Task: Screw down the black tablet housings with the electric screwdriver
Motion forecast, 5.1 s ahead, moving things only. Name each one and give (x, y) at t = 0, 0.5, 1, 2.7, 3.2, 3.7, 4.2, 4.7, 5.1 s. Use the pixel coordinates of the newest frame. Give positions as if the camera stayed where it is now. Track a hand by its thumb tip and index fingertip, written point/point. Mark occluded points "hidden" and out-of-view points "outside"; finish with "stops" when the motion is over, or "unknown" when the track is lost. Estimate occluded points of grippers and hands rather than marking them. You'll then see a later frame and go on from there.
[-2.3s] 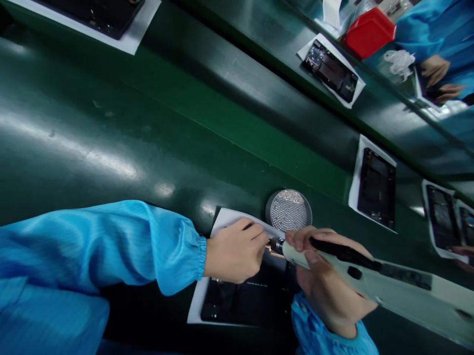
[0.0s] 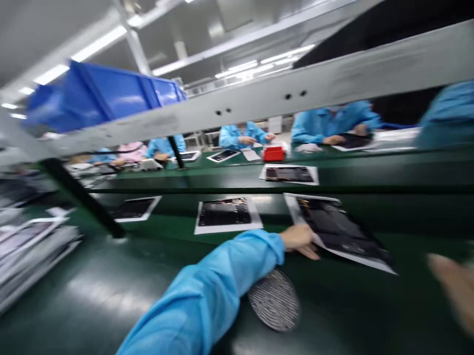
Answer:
white electric screwdriver: hidden hidden hidden (285, 264) (310, 327) (314, 329) (296, 322) stops
black tablet housing on white sheet: (339, 229) (337, 269) outside outside outside outside outside outside outside
left hand: (316, 242)/(311, 246) (302, 282)/(302, 269) outside/(244, 352) (257, 354)/outside (269, 343)/(265, 352) outside outside outside outside

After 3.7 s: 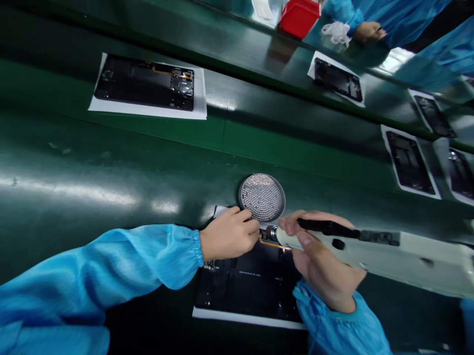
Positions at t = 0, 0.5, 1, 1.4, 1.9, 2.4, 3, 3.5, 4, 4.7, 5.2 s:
white electric screwdriver: (374, 252) (354, 248) (343, 245) (354, 249) (355, 177) (341, 175) (343, 175) (360, 248) (350, 244) (344, 241) (366, 237)
black tablet housing on white sheet: (250, 279) (249, 278) (247, 277) (248, 278) (246, 274) (244, 272) (245, 273) (248, 272) (246, 273) (244, 272) (251, 272)
left hand: (257, 234)/(249, 234) (257, 238)/(249, 236) (256, 241)/(248, 240) (254, 243)/(249, 240) (255, 246)/(256, 238) (257, 247)/(257, 237) (256, 247)/(257, 239) (260, 253)/(258, 232) (262, 259)/(257, 233) (261, 258)/(257, 233) (239, 228)/(238, 228)
right hand: (298, 231)/(305, 218) (293, 229)/(301, 217) (289, 230)/(294, 219) (299, 230)/(308, 217) (297, 171)/(306, 161) (291, 170)/(300, 162) (291, 170)/(300, 160) (315, 234)/(330, 219) (286, 228)/(294, 214) (281, 226)/(287, 216) (299, 215)/(307, 204)

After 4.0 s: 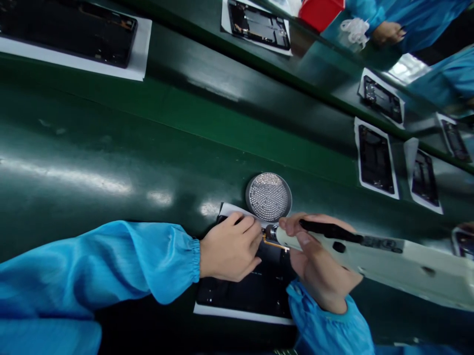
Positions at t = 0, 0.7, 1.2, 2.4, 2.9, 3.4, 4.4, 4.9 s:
white electric screwdriver: (374, 258) (366, 254) (390, 251) hidden (460, 198) outside hidden (370, 177)
black tablet housing on white sheet: (248, 276) (247, 276) (249, 271) (260, 168) (224, 100) (206, 93) stops
black tablet housing on white sheet: (376, 158) (376, 158) (376, 158) (376, 158) (376, 158) (387, 136) (273, 284) (258, 275)
left hand: (264, 262)/(259, 234) (263, 260)/(260, 234) (241, 228)/(240, 227) (287, 80)/(282, 89) (284, 136)/(282, 128) (329, 155)/(323, 149) (225, 231)/(224, 234) (243, 229)/(238, 234)
right hand: (298, 234)/(309, 220) (292, 231)/(301, 222) (314, 222)/(323, 210) unknown

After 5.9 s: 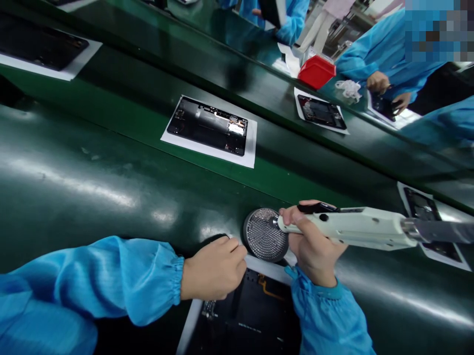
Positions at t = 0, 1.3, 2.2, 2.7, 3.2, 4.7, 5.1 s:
white electric screwdriver: (348, 226) (414, 318) (391, 338) (376, 331) (410, 305) (390, 306) (370, 325)
black tablet housing on white sheet: (248, 318) (253, 337) (249, 335) (246, 331) (251, 330) (248, 328) (243, 329)
left hand: (234, 273)/(233, 268) (253, 270)/(250, 271) (260, 292)/(250, 279) (259, 297)/(251, 283) (260, 298)/(261, 280) (259, 297)/(255, 283) (261, 296)/(253, 283)
right hand: (293, 211)/(304, 206) (332, 276)/(352, 263) (307, 288)/(317, 278) (297, 285)/(307, 280) (339, 265)/(359, 258) (320, 269)/(335, 258) (297, 288)/(307, 276)

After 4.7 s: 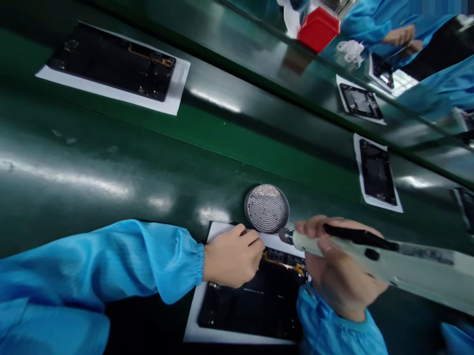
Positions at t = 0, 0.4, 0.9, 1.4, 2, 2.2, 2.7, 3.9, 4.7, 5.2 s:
white electric screwdriver: (389, 262) (367, 280) (366, 277) (363, 279) (359, 276) (358, 276) (352, 277) (396, 218) (420, 199) (415, 204)
black tablet housing on white sheet: (252, 293) (249, 296) (250, 295) (250, 295) (250, 295) (250, 295) (250, 296) (234, 241) (221, 111) (204, 107)
black tablet housing on white sheet: (377, 172) (377, 172) (377, 172) (377, 172) (377, 172) (377, 172) (377, 172) (377, 172) (377, 172) (413, 163)
left hand: (260, 266)/(256, 254) (262, 264)/(254, 255) (261, 263)/(255, 255) (261, 263)/(254, 256) (260, 263)/(254, 256) (261, 263)/(254, 256) (261, 262)/(253, 257) (228, 227)/(232, 227) (251, 85)/(249, 72) (300, 179)/(300, 174)
right hand: (321, 236)/(336, 225) (298, 255)/(308, 243) (296, 256)/(304, 242) (294, 257)/(305, 243) (293, 255)/(303, 241) (291, 255)/(301, 242) (288, 253)/(296, 248) (362, 221)/(352, 207) (394, 199)/(377, 189) (393, 206)/(370, 192)

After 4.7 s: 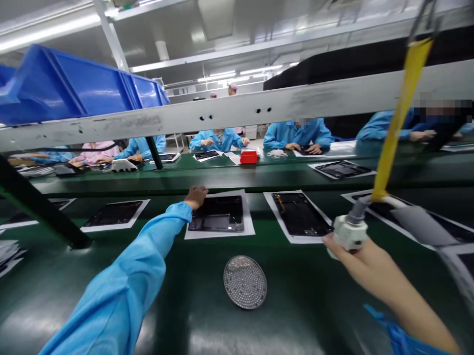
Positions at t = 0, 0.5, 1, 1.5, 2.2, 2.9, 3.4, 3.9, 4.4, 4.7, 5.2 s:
white electric screwdriver: (348, 233) (327, 238) (350, 242) (382, 249) (274, 246) (273, 247) (272, 247) (260, 260) (260, 292) (263, 293) (264, 300)
black tablet housing on white sheet: (216, 214) (205, 215) stops
black tablet housing on white sheet: (301, 214) (292, 213) (285, 211) outside (208, 330) (207, 328) (206, 333) (209, 346) outside outside outside
left hand: (214, 200)/(212, 195) (291, 250)/(290, 245) (278, 208)/(274, 207) (217, 334)/(237, 337) (234, 329)/(233, 333) (234, 327)/(233, 331) (233, 327)/(233, 332) (234, 331)/(232, 335) (245, 333)/(240, 341) (248, 337)/(245, 342) (255, 349)/(249, 351)
right hand: (323, 239)/(329, 236) (307, 244)/(305, 240) unknown

